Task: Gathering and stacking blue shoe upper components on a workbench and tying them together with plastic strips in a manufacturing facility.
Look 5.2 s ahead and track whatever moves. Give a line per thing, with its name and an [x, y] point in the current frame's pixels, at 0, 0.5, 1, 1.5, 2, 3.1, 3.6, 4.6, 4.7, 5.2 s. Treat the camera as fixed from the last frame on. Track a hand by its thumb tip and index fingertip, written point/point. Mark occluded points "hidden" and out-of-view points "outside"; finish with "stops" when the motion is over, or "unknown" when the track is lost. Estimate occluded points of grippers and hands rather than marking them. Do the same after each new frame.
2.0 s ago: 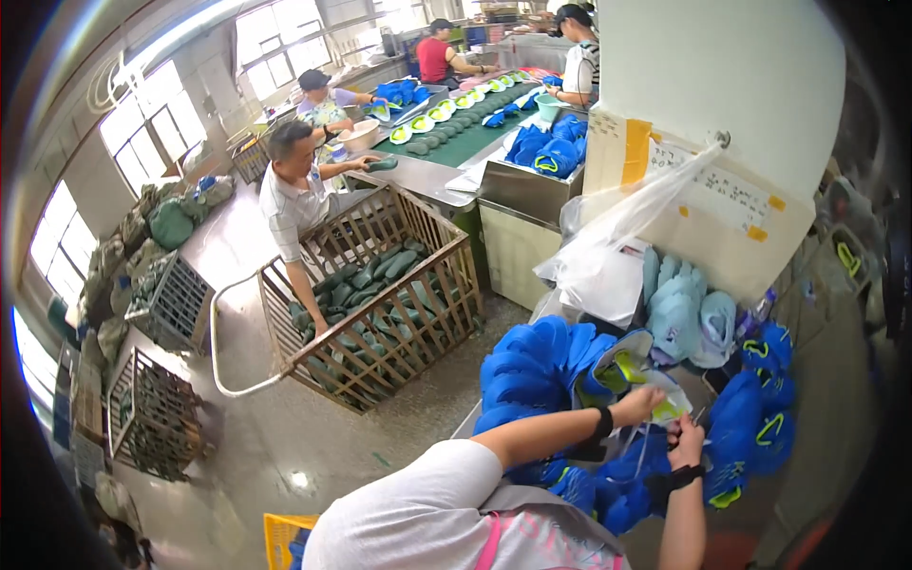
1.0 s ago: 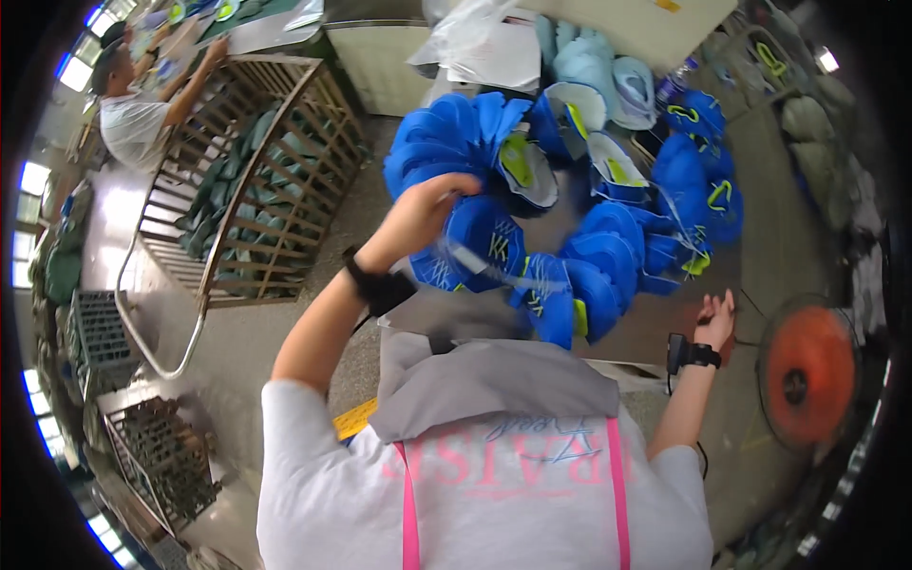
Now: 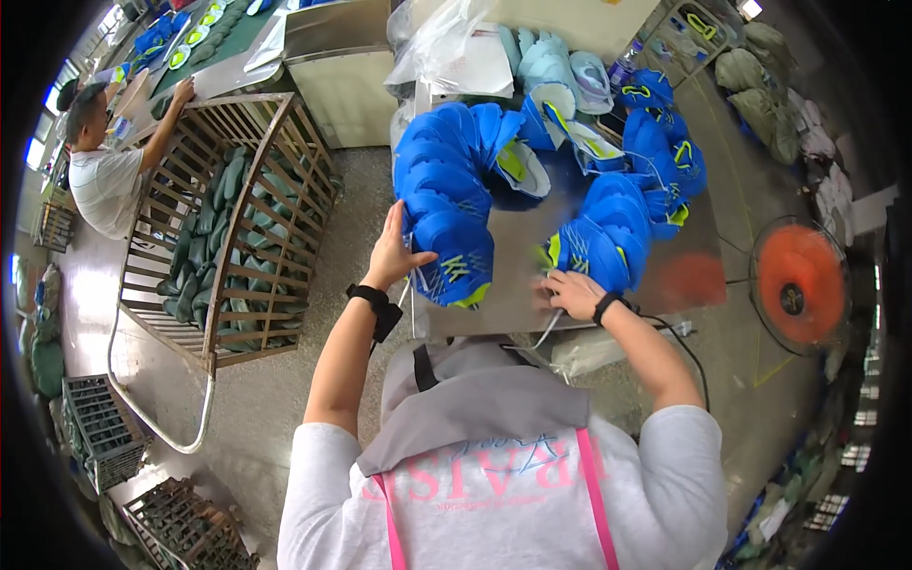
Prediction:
stack of blue shoe uppers: [449, 192] [440, 196] [456, 197] [448, 199] [441, 192] [443, 195] [462, 185] [381, 72] [361, 63] [290, 1]
white tie strip: [406, 288] [411, 275] [408, 254] hidden hidden hidden [397, 246] hidden hidden hidden
knotted white tie strip: [549, 328] [515, 296] [516, 284] [516, 284] [516, 284] [516, 284] [516, 284] hidden hidden hidden
left hand: [433, 258]/[397, 201] [433, 272]/[407, 228] [433, 265]/[415, 214] [423, 265]/[411, 212] [417, 261]/[395, 192] [417, 252]/[401, 178] [420, 237]/[420, 170] [314, 128]/[317, 59] [298, 120]/[297, 60] [265, 47]/[246, 17]
right hand: [560, 304]/[554, 305] [522, 272]/[512, 255] [450, 195]/[454, 159] [447, 181]/[458, 161] [525, 158]/[544, 149] [511, 175]/[537, 150] [514, 167]/[505, 136] [418, 72]/[434, 36] [386, 57]/[397, 23] outside

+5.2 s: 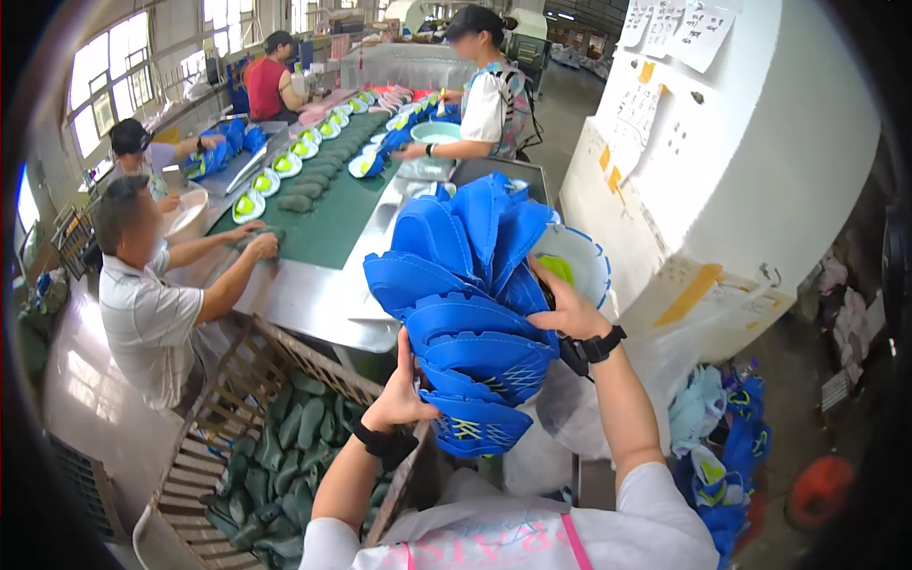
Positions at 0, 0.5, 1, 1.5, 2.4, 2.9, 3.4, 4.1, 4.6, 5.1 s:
stack of blue shoe uppers: [467, 313] [437, 197] [461, 244] stops
small black thread snips: hidden hidden hidden hidden [472, 304] [458, 320] [470, 301] [427, 339] [434, 342] [449, 330]
white tie strip: hidden hidden hidden hidden [328, 296] hidden hidden [419, 347] [431, 346] [459, 351]
left hand: [443, 408]/[400, 322] [417, 255]/[386, 189] [425, 272]/[411, 240] [425, 275]/[428, 255] [373, 316]/[375, 306] [282, 361]/[306, 339] [383, 380]/[419, 373] [416, 324]/[411, 319] [421, 324]/[420, 313] [432, 315]/[425, 288]
right hand: [533, 322]/[529, 254] [488, 188]/[483, 146] [491, 240]/[498, 226] [496, 223]/[503, 215] [467, 315]/[458, 302] [454, 330]/[446, 318] [463, 306]/[460, 302] [422, 349]/[406, 318] [421, 349]/[414, 337] [437, 338]/[435, 335]

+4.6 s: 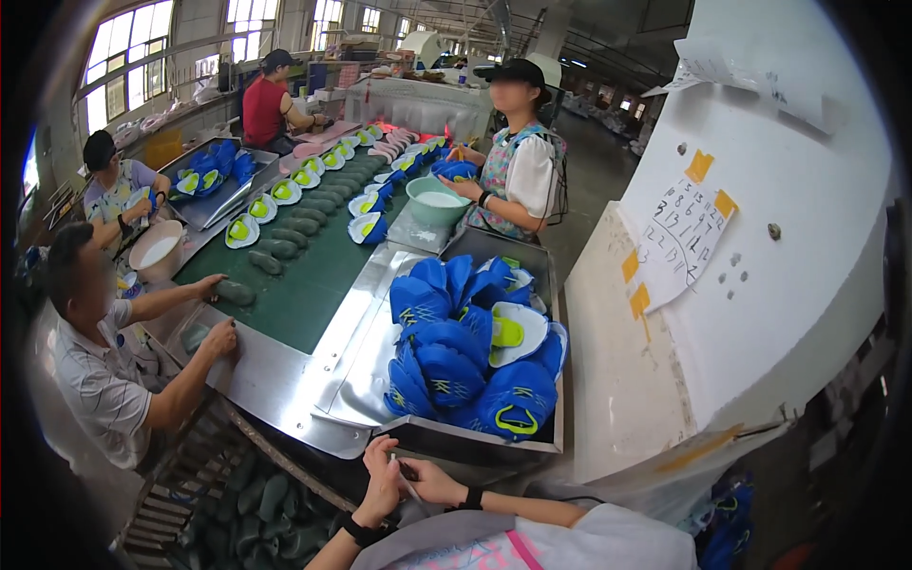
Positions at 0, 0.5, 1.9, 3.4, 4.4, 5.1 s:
small black thread snips: [408, 472] [426, 460] hidden [332, 530] [413, 493] [416, 493]
white tie strip: [405, 480] [435, 484] [398, 489] [344, 541] [411, 507] [414, 510]
right hand: [393, 481]/[385, 462] [411, 469]/[410, 465] [373, 492]/[368, 487] [333, 537]/[327, 531] [404, 503]/[401, 495] [405, 503]/[402, 496]

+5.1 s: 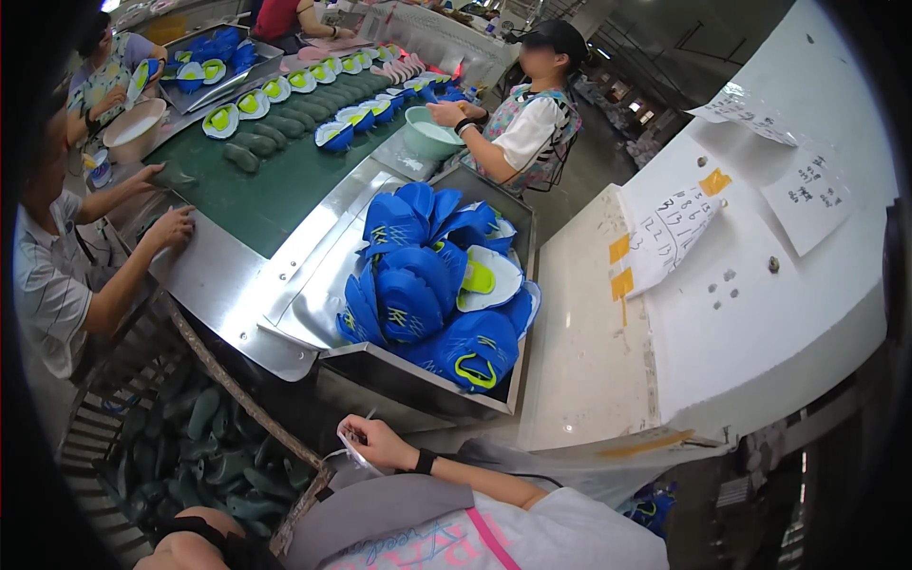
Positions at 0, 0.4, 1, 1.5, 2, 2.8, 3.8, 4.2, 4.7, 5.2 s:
small black thread snips: [358, 432] [362, 430] [337, 446] [352, 477] [407, 496] outside outside outside hidden hidden
white tie strip: [353, 450] [360, 451] [346, 466] [355, 496] [402, 512] outside outside outside hidden hidden
right hand: [345, 442]/[343, 433] [348, 439]/[345, 429] [330, 457]/[326, 451] [341, 484]/[335, 476] [387, 500]/[393, 494] outside outside outside unknown

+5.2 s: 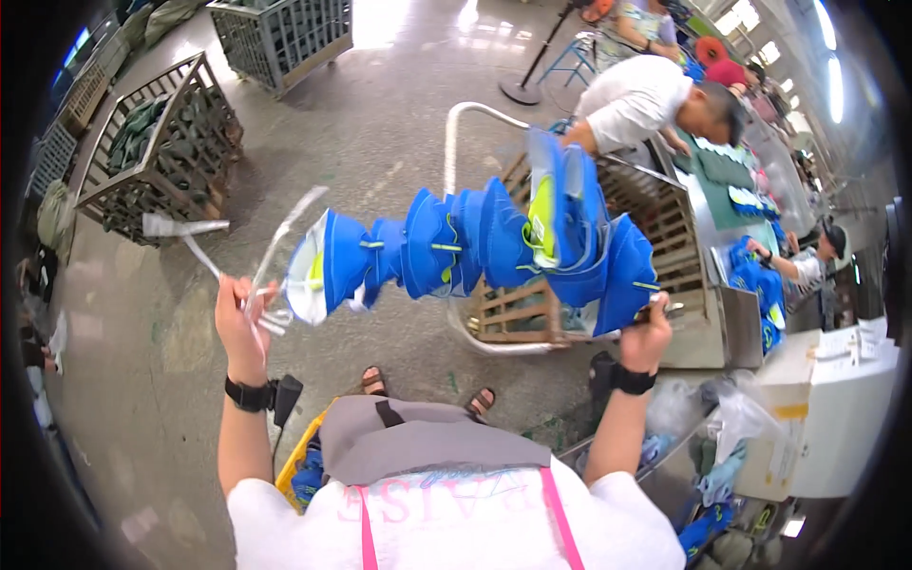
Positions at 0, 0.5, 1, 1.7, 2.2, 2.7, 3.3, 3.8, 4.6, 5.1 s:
strung bundle of blue shoe uppers: [477, 249] [316, 228] [335, 108] outside outside outside outside outside [691, 38] [685, 67]
small black thread snips: [637, 427] [467, 138] [431, 82] outside hidden hidden hidden outside [684, 28] hidden
white tie strip: [282, 242] [213, 273] [248, 180] outside outside outside outside outside [694, 31] [700, 66]
knotted white tie strip: [197, 245] [117, 228] [242, 87] outside outside outside outside outside hidden hidden
left hand: [222, 280]/[239, 304] [138, 261]/[153, 277] [243, 141]/[244, 156] outside outside outside outside outside [693, 31]/[691, 34] [695, 64]/[692, 66]
right hand: [661, 298]/[648, 300] [453, 133]/[452, 143] [426, 77]/[427, 81] outside outside outside outside outside [687, 29]/[687, 33] [672, 54]/[676, 56]

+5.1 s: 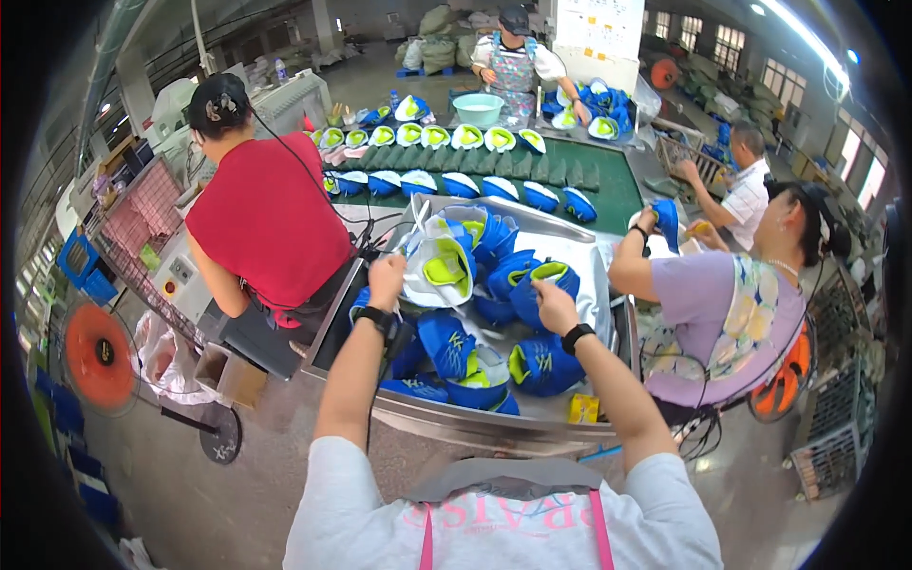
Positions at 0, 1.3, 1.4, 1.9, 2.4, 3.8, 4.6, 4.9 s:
strung bundle of blue shoe uppers: [482, 268] [611, 344] [611, 344] hidden hidden hidden hidden hidden
small black thread snips: hidden outside outside [793, 514] [827, 438] hidden [787, 199] hidden
white tie strip: [406, 239] outside [725, 563] [804, 486] [824, 420] [809, 248] [783, 194] [773, 181]
knotted white tie strip: hidden outside [712, 564] [802, 490] [824, 424] [809, 249] [784, 195] [773, 181]
left hand: [406, 257]/[410, 269] outside [721, 562]/[717, 559] [823, 452]/[821, 456] [822, 385]/[820, 384] [805, 232]/[807, 236] [776, 183]/[777, 187] [769, 176]/[770, 183]
right hand: [543, 297]/[538, 284] outside outside [796, 506]/[791, 504] [828, 435]/[822, 439] [808, 246]/[806, 248] [788, 199]/[785, 198] [772, 178]/[771, 178]

